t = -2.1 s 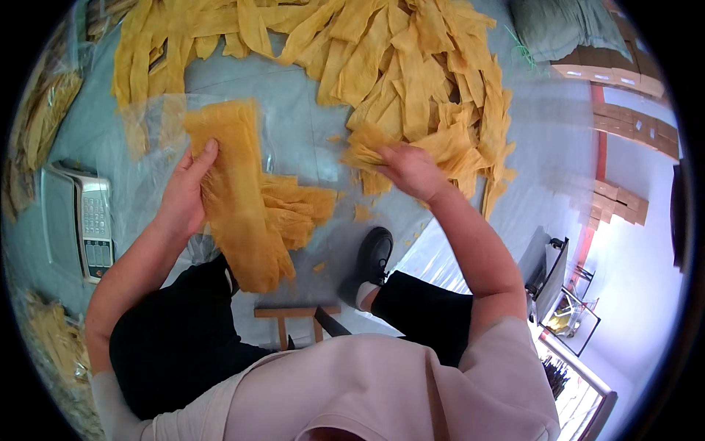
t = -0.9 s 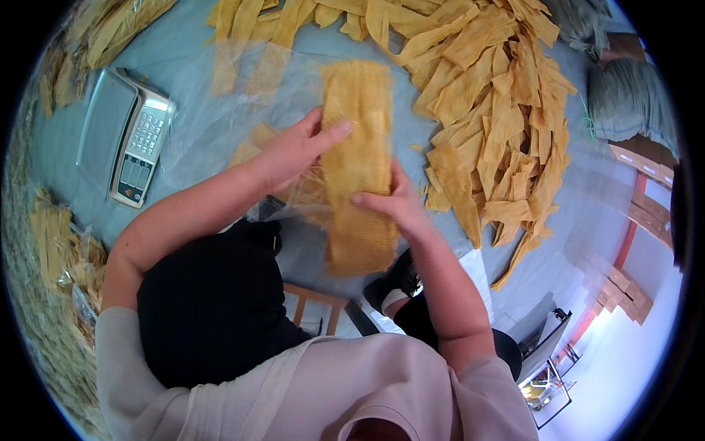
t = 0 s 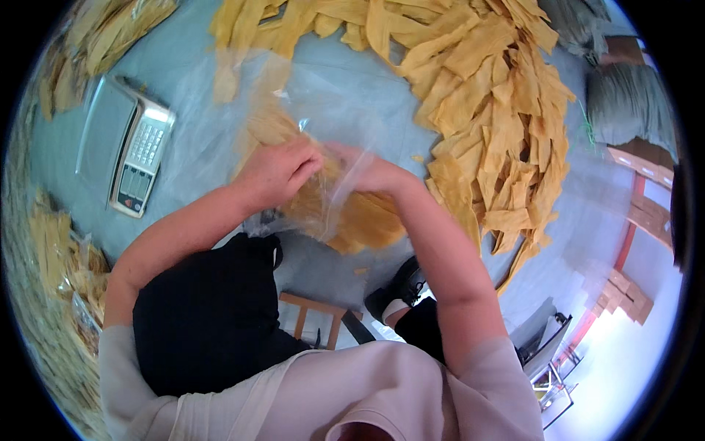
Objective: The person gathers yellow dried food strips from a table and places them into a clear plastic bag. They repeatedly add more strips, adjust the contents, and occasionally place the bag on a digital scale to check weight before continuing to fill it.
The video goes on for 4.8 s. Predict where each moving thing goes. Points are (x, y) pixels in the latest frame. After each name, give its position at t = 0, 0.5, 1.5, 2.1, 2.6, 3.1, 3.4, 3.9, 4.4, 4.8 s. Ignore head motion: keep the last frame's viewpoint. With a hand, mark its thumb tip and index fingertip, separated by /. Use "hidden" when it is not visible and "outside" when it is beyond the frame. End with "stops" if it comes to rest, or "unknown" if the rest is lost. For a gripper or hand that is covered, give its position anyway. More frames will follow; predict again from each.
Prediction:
clear plastic bag: (289, 138) (274, 153) (258, 144) stops
bundle of yellow dried strips: (319, 187) (318, 206) hidden hidden hidden hidden hidden hidden hidden hidden
bundle of yellow dried strips: hidden (448, 175) (388, 171) (387, 174) (407, 148) (357, 67) (360, 93) (298, 184) (288, 177) (315, 197)
wide yellow dried strip: hidden hidden hidden hidden hidden hidden hidden (359, 114) (374, 148) (403, 136)
narrow yellow dried strips: hidden hidden hidden hidden hidden (402, 210) (402, 210) (402, 210) (406, 191) (408, 184)
left hand: (309, 179)/(313, 168) (284, 184)/(292, 165) (333, 184)/(331, 153) (341, 144)/(348, 137) (324, 137)/(330, 113) (295, 117)/(301, 96) (274, 88)/(284, 65) (296, 118)/(314, 116) (280, 133)/(290, 129) (311, 137)/(327, 141)
right hand: (321, 190)/(311, 148) (437, 183)/(450, 174) (372, 195)/(372, 174) (374, 203)/(369, 177) (430, 160)/(430, 135) (407, 65)/(394, 47) (425, 43)/(393, 29) (316, 182)/(289, 164) (374, 150)/(376, 145) (372, 138)/(373, 102)

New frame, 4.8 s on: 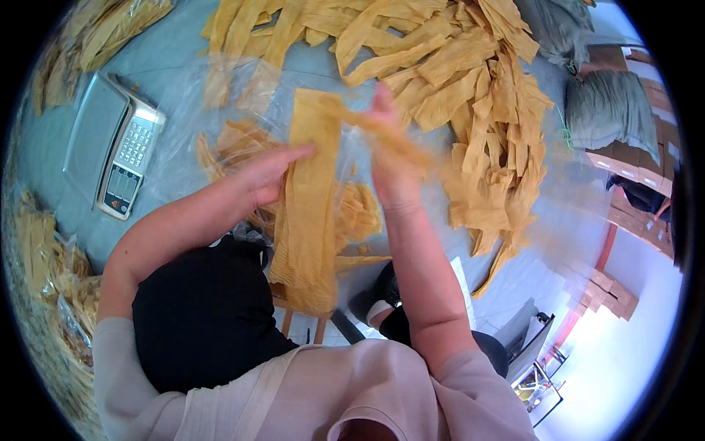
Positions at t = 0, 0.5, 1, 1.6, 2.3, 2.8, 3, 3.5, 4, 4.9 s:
clear plastic bag: (245, 141) (245, 141) (245, 141) (245, 141) (245, 141) (266, 159) (265, 158) (258, 136) (251, 148) (218, 142)
bundle of yellow dried strips: (308, 198) (291, 181) (312, 168) (335, 190) (339, 182) (408, 216) (386, 233) (349, 206) (305, 172) hidden
narrow yellow dried strips: (396, 190) (396, 186) (449, 198) hidden hidden hidden hidden hidden hidden hidden
left hand: (308, 141)/(322, 146) (277, 121)/(286, 121) (315, 135)/(320, 126) (335, 125)/(346, 122) (334, 126)/(325, 115) (324, 213)/(342, 183) (309, 211)/(323, 198) (320, 199)/(332, 194) (274, 179)/(286, 148) (231, 72)/(230, 58)
right hand: (367, 144)/(370, 111) (406, 231)/(404, 208) (483, 210)/(486, 197) (354, 90)/(368, 73) (347, 187)/(349, 168) (408, 225)/(401, 211) (388, 237)/(378, 224) (341, 206)/(332, 190) (327, 116)/(325, 104) (322, 54)/(321, 39)

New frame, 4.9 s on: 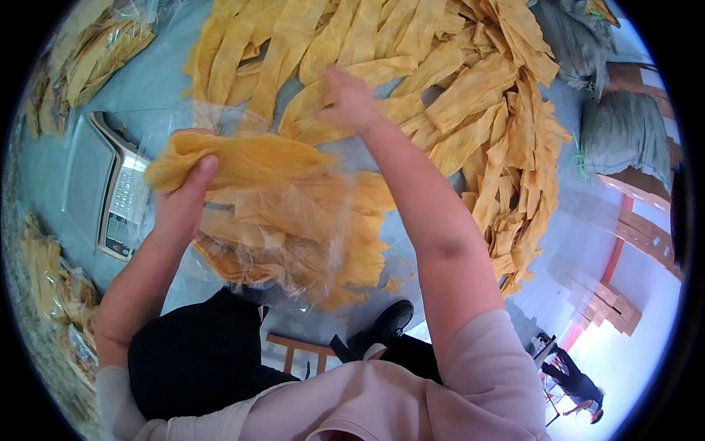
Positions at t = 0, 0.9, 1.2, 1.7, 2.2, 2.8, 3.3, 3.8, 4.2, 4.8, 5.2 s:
clear plastic bag: (270, 215) (270, 215) (270, 215) (270, 215) (270, 215) (270, 215) (270, 215) (270, 215) (268, 219) (250, 228) (253, 206)
bundle of yellow dried strips: (237, 160) (225, 197) (228, 211) (260, 210) (298, 210) (287, 230) (306, 274) (302, 262) (408, 259) (319, 273) (254, 233)
left hand: (206, 157)/(204, 134) (165, 165)/(188, 125) (159, 149)/(185, 128) (204, 161)/(195, 130) (268, 201)/(265, 152) (239, 166)/(234, 144) (290, 204)/(289, 171) (297, 203)/(292, 175) (323, 271)/(334, 240) (312, 296)/(323, 291) (185, 154)/(179, 137)
right hand: (321, 97)/(319, 78) (230, 134)/(230, 92) (384, 138)/(380, 124) (390, 191)/(406, 200) (185, 304)/(188, 296) (307, 288)/(313, 258) (328, 264)/(329, 215) (300, 284)/(328, 230) (399, 280)/(410, 245) (313, 270)/(304, 237) (302, 264)/(291, 221)

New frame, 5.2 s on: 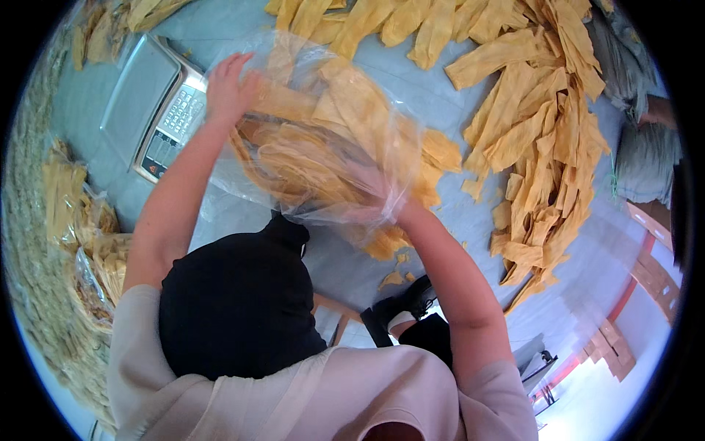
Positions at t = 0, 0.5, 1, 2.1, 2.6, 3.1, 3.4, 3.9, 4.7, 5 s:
clear plastic bag: (319, 138) (332, 154) (336, 152) (333, 151) (336, 148) (340, 149) (337, 149) (330, 143) (379, 131) (379, 131)
bundle of yellow dried strips: hidden hidden hidden hidden hidden (501, 116) (501, 116) (507, 112) (454, 175) (448, 175)
left hand: (259, 76)/(255, 61) (288, 92)/(280, 87) (246, 117)/(241, 121) (252, 127)/(259, 136) (261, 137)/(258, 136) (264, 101)/(260, 91) (270, 109)/(276, 105) (253, 92)/(254, 83) (296, 127)/(311, 118) (310, 134)/(324, 131)
right hand: (356, 205)/(354, 160) (434, 170)/(439, 162) (422, 208)/(420, 206) (434, 177)/(430, 177) (396, 227)/(401, 218) (447, 142)/(445, 140) (432, 142)/(433, 133) (468, 128)/(503, 128) (459, 194)/(486, 178) (452, 173)/(475, 162)

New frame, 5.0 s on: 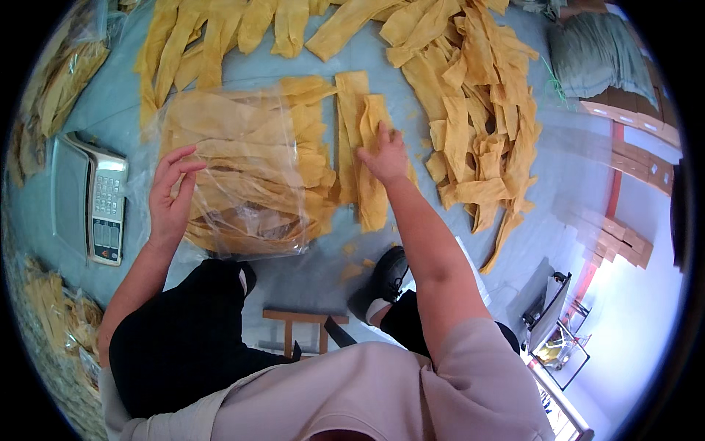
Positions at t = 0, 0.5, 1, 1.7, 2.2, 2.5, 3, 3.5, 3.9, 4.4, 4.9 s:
bundle of yellow dried strips: (366, 149) (376, 121) (281, 196) (255, 212) (251, 217) (253, 218) (258, 217) (274, 227) (265, 212) (264, 197) (384, 185)
small bunch of yellow dried strips: hidden hidden hidden (370, 158) (375, 154) (375, 134) (363, 140) (441, 121) hidden hidden hidden
left hand: (191, 174)/(201, 166) (216, 172)/(227, 171) (263, 189)/(274, 159) (213, 191)/(227, 169) (215, 199)/(231, 177) (218, 200)/(233, 179) (227, 194)/(242, 177) (246, 173)/(269, 174) (204, 142)/(243, 135) (232, 154)/(259, 141) (291, 195)/(295, 184)
right hand: (368, 145)/(389, 124) (362, 133)/(374, 105) (296, 217)/(282, 180) (391, 186)/(408, 159) (404, 185)/(410, 176) (389, 157)/(403, 124) (378, 168)/(390, 138) (430, 127)/(429, 109) (301, 230)/(286, 221) (267, 239)/(279, 191) (386, 220)/(387, 182)

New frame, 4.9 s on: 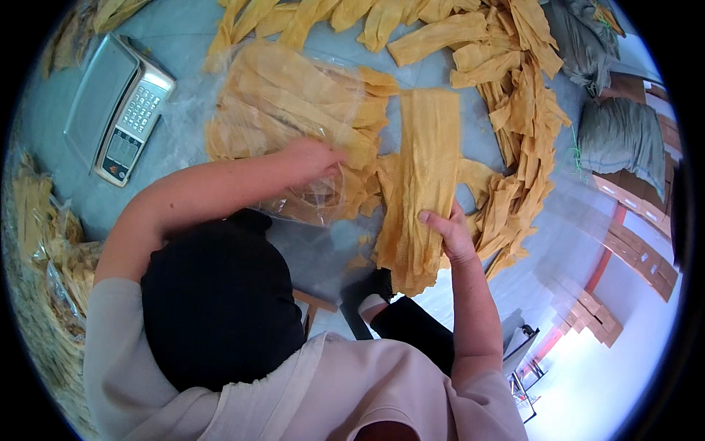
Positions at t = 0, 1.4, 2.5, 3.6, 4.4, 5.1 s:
clear plastic bag: (284, 123) (266, 119) (284, 122) stops
bundle of yellow dried strips: (424, 187) (315, 185) hidden hidden hidden hidden
bundle of yellow dried strips: hidden (399, 214) (412, 247) (476, 351) (495, 324) (475, 371)
left hand: (335, 170)/(339, 162) (291, 163)/(292, 157) (386, 258)/(400, 231) (545, 321)/(568, 243) (567, 231)/(546, 160) unknown
right hand: (422, 216)/(427, 186) (409, 235)/(413, 234) (571, 211)/(580, 208) (475, 334)/(476, 309) (500, 322)/(521, 279) (420, 353)/(421, 320)

